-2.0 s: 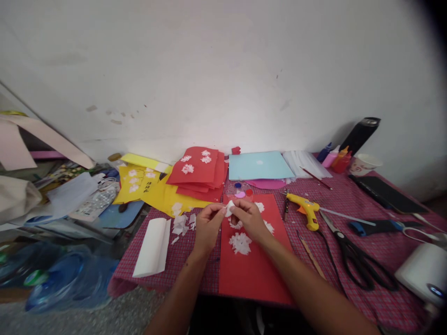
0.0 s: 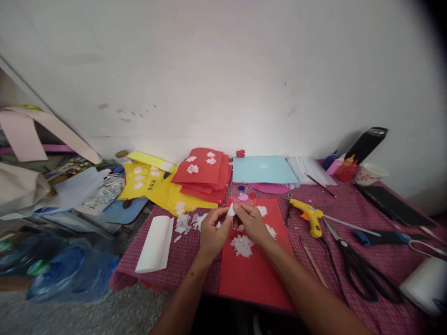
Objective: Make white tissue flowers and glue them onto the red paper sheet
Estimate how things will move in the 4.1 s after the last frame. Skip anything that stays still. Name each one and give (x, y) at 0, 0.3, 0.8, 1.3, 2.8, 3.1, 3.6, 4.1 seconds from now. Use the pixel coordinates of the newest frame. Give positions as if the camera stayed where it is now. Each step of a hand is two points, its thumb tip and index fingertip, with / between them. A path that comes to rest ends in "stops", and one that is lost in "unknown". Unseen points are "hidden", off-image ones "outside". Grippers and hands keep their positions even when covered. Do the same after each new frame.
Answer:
left hand: (230, 217)/(230, 210) (228, 216)/(230, 210) (229, 216)/(229, 211) (224, 215)/(228, 210) (227, 215)/(228, 216) (228, 216)/(227, 218) (230, 218)/(228, 221) (221, 212)/(221, 213)

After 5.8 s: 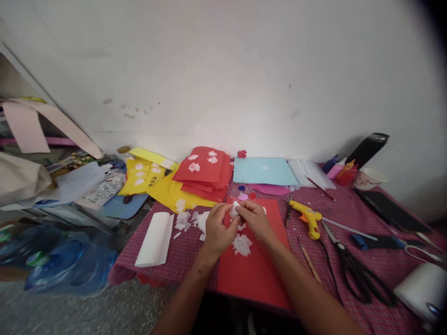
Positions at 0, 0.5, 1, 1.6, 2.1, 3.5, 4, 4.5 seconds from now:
thin white tissue square: hidden hidden (228, 209) (212, 213) (211, 219) hidden hidden hidden
left hand: (236, 216)/(236, 207) (229, 213)/(232, 209) (228, 210)/(230, 208) (210, 208)/(211, 208) (213, 227)/(210, 217) (228, 212)/(232, 208) (228, 212)/(231, 209) (230, 214)/(232, 213)

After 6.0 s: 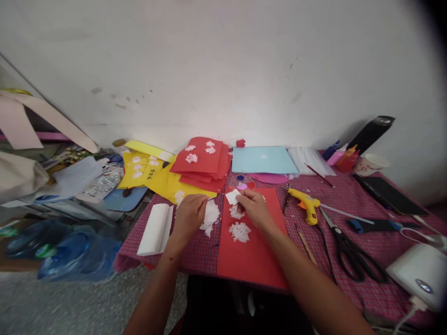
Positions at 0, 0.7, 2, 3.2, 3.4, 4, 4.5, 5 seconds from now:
thin white tissue square: (209, 204) (210, 213) hidden hidden hidden hidden hidden hidden
left hand: (206, 203)/(210, 200) (203, 211)/(206, 207) (231, 202)/(233, 196) (230, 202)/(232, 204) (231, 203)/(231, 206) (230, 203)/(233, 203) stops

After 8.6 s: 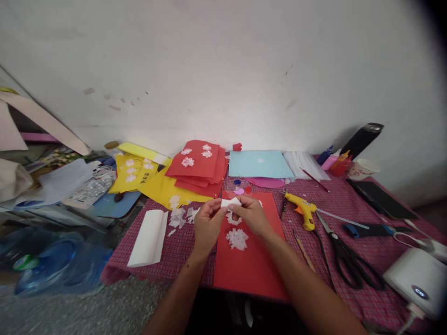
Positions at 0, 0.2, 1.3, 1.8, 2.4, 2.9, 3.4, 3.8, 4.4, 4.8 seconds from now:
left hand: (226, 208)/(223, 201) (226, 208)/(225, 204) (223, 207)/(228, 204) (221, 206)/(224, 199) (225, 208)/(230, 202) (223, 209)/(228, 201) (222, 211)/(227, 208) (223, 213)/(220, 201) (224, 209)/(215, 196) (221, 209)/(214, 197)

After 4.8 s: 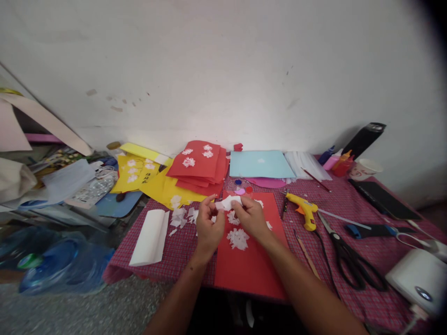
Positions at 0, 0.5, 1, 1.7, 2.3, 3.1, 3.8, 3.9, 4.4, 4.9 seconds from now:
thin white tissue square: (220, 205) (218, 205) (211, 203) (208, 215) hidden hidden hidden hidden hidden hidden
left hand: (222, 209)/(215, 197) (218, 208)/(212, 197) (210, 207)/(204, 198) (201, 220)/(209, 214) (231, 208)/(233, 202) (223, 203)/(225, 200) (227, 206)/(230, 208) (227, 206)/(229, 208) (229, 207)/(233, 203) (228, 207)/(233, 203)

